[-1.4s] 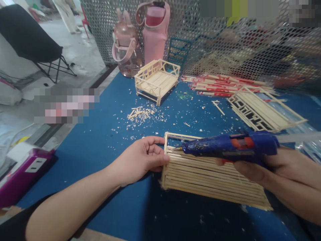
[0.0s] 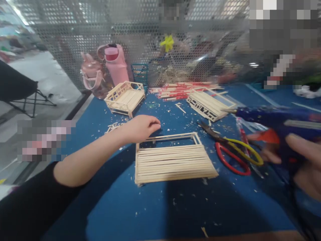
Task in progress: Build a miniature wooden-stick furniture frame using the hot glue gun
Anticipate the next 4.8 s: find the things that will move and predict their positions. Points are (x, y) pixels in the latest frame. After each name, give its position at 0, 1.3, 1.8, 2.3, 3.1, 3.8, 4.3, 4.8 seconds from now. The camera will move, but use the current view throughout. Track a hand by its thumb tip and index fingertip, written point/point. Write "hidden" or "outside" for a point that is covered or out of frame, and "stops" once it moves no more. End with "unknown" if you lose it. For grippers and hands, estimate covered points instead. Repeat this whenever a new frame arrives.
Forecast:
slatted wooden stick frame: (173, 161) (178, 157) (178, 156) (178, 156) (177, 157) (177, 157) (178, 162) (185, 168)
left hand: (158, 127)/(159, 127) (158, 154)/(154, 144) (171, 179)/(169, 146) (168, 165)/(167, 142) (156, 136)/(156, 125) (145, 133)/(141, 121) (162, 140)/(158, 137) (157, 135)/(154, 136)

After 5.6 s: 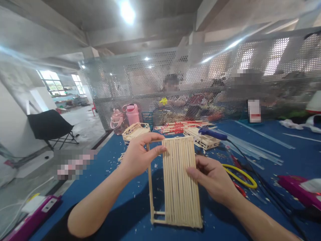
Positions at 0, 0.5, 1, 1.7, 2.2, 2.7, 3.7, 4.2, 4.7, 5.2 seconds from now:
slatted wooden stick frame: (176, 181) (182, 170) (187, 147) (184, 177) (181, 199) (172, 187) (172, 185) stops
short wooden stick: (182, 139) (182, 139) (182, 139) (182, 139) (182, 139) (182, 139) (158, 160) stops
left hand: (166, 146)/(165, 140) (166, 135)/(163, 126) (167, 189)/(156, 151) unknown
right hand: (184, 167)/(187, 174) (191, 158)/(198, 165) (197, 145)/(201, 153) (194, 214)/(203, 227) (211, 175)/(218, 185) (189, 150)/(190, 155) (164, 156)/(162, 161) (161, 158)/(160, 164) stops

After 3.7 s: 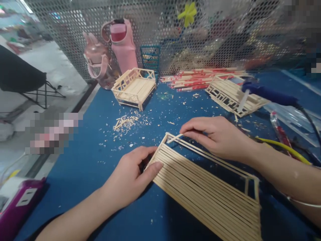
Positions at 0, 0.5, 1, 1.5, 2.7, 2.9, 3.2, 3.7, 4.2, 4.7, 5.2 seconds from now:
slatted wooden stick frame: (208, 187) (206, 184) (207, 185) (208, 185) (206, 185) (209, 184) (209, 178) (197, 172) (191, 169) (205, 179) (205, 188)
short wooden stick: (175, 138) (170, 139) (170, 141) (172, 139) (171, 139) (175, 134) (230, 144) (275, 206) (254, 195) (286, 184) (224, 121)
left hand: (162, 162)/(165, 148) (163, 161)/(164, 150) (163, 161)/(164, 150) (162, 162)/(165, 149) (162, 161)/(165, 148) (164, 160)/(163, 147) (159, 148)/(152, 130) outside/(228, 175) outside/(227, 176) (193, 145)/(180, 123) (171, 159)/(151, 160)
right hand: (185, 131)/(179, 137) (178, 134)/(173, 139) (180, 134)/(173, 141) (180, 133)/(176, 139) (179, 133)/(176, 140) (185, 127)/(181, 132) (252, 138)/(246, 147) (304, 214)/(295, 217) (281, 201)/(269, 203) outside/(306, 196) (245, 124)/(235, 122)

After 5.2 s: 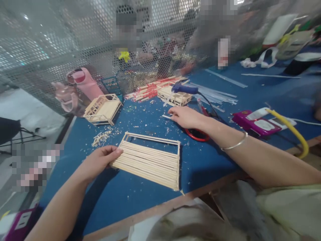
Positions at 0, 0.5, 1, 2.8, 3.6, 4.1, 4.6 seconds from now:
slatted wooden stick frame: (149, 161) (146, 166) (140, 162) (140, 162) (140, 162) (148, 160) (146, 158)
long wooden stick: hidden hidden hidden hidden (154, 125) (151, 138) (148, 154)
clear and red plastic wrapper: hidden hidden hidden hidden (99, 144) (128, 147) (128, 147)
left hand: (126, 151)/(119, 158) (122, 171)/(118, 185) (101, 149)/(106, 148) (116, 210)/(114, 234) (112, 145)/(115, 144) (121, 153)/(122, 149) (123, 155)/(124, 150)
right hand: (174, 116)/(170, 116) (171, 129)/(181, 142) (152, 116)/(149, 119) (114, 240)/(107, 224) (168, 120)/(166, 123) unknown

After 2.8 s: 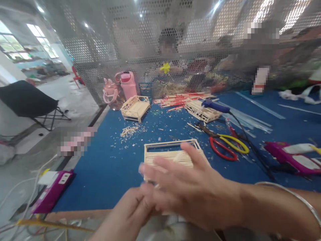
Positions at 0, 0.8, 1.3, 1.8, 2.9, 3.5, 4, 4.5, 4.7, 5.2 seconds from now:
slatted wooden stick frame: (171, 156) (171, 156) (178, 157) (175, 155) (174, 163) (179, 163) (191, 158) stops
long wooden stick: hidden (181, 129) (177, 140) (172, 153) (174, 148) (179, 151) (147, 147) (141, 146) (138, 146) (132, 152)
clear and red plastic wrapper: hidden (137, 125) (145, 147) stops
left hand: (155, 186)/(147, 206) (144, 136)/(143, 136) (148, 145)/(148, 143) (151, 147)/(149, 144) (153, 146)/(142, 141) (146, 144)/(144, 141) (200, 142)/(197, 154) (191, 140)/(186, 155) (187, 139)/(184, 150) (184, 141)/(180, 151)
right hand: (161, 204)/(149, 193) (197, 128)/(193, 131) unknown

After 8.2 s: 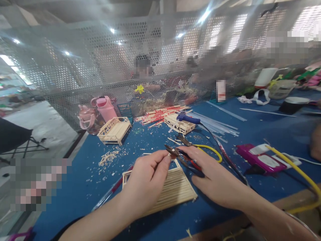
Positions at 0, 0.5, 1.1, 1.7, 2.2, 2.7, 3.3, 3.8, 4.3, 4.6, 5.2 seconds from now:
slatted wooden stick frame: (166, 191) (166, 191) (166, 191) (166, 191) (166, 191) (166, 191) (161, 190) (159, 189) (157, 187) stops
long wooden stick: (170, 154) (170, 154) (162, 148) (157, 144) (121, 170) (157, 173) (155, 176) (155, 172) (154, 172) stops
dark blue-handled cutting pliers: (183, 158) (183, 157) (177, 146) (190, 144) (186, 145) (182, 145) stops
left hand: (171, 156)/(168, 176) (171, 155)/(170, 177) (167, 146)/(166, 164) (157, 147)/(164, 148) (155, 159)/(164, 151) (119, 166)/(122, 171) (132, 175)/(127, 170) unknown
right hand: (191, 173)/(172, 151) (189, 170)/(173, 151) (183, 155)/(175, 141) (190, 157)/(180, 148) (169, 156)/(164, 156) (178, 166)/(182, 172) (178, 167)/(178, 172) (182, 158)/(182, 163) (180, 162)/(181, 167) (186, 161)/(177, 166) (179, 160)/(179, 163)

